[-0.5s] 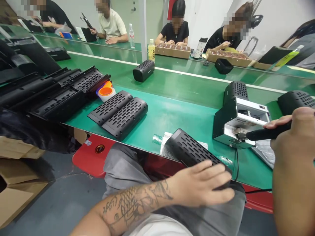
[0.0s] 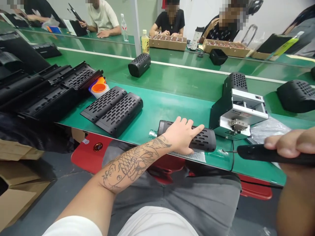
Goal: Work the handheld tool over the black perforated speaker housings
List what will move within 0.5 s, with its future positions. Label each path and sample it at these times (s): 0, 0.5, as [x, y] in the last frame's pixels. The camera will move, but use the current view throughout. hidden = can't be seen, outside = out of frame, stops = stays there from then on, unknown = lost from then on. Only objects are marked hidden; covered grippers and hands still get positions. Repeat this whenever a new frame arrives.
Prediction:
black electric screwdriver: [272, 129] [264, 141]

